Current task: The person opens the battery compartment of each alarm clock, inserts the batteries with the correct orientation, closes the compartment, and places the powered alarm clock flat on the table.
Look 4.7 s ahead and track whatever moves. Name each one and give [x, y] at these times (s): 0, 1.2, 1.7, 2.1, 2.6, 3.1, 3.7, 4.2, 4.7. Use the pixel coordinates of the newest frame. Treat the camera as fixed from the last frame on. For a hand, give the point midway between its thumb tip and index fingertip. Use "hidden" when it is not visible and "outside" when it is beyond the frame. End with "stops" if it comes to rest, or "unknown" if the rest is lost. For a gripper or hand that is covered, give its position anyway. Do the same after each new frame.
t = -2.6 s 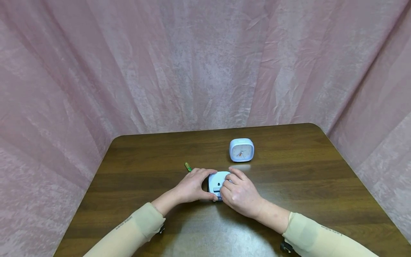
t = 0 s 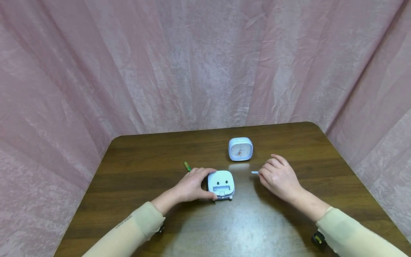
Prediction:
white battery cover: [256, 173] [257, 175] [258, 176] [260, 176] [264, 176] stops
right hand: [259, 172] [260, 177] [261, 177] [259, 175] [249, 176] [237, 177] [227, 179] [223, 181] [222, 181]

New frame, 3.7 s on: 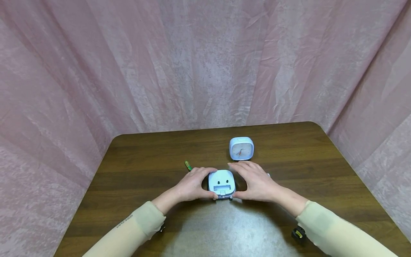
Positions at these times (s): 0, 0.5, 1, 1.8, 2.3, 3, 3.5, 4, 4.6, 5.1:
left hand: [215, 182] [215, 182] [216, 182] [215, 183] [215, 182] [215, 180] [204, 169] [191, 161] [185, 162] [189, 165]

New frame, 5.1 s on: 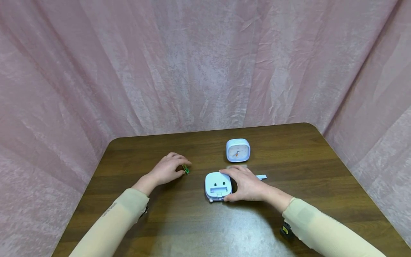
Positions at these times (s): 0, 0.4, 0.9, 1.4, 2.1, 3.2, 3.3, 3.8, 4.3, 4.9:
green and gold battery: [186, 169] [186, 169] [187, 170] [186, 165] [184, 167] [186, 166] [186, 166] [187, 167] [187, 163] [191, 160]

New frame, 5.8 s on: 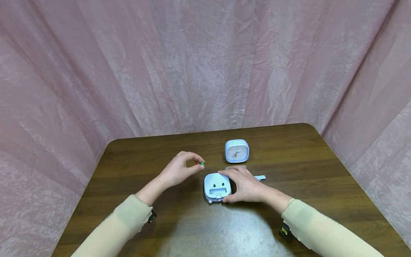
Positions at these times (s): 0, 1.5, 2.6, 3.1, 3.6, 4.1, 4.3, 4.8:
green and gold battery: [201, 163] [215, 182] [220, 187] [222, 189] stops
left hand: [202, 165] [216, 180] [221, 188] stops

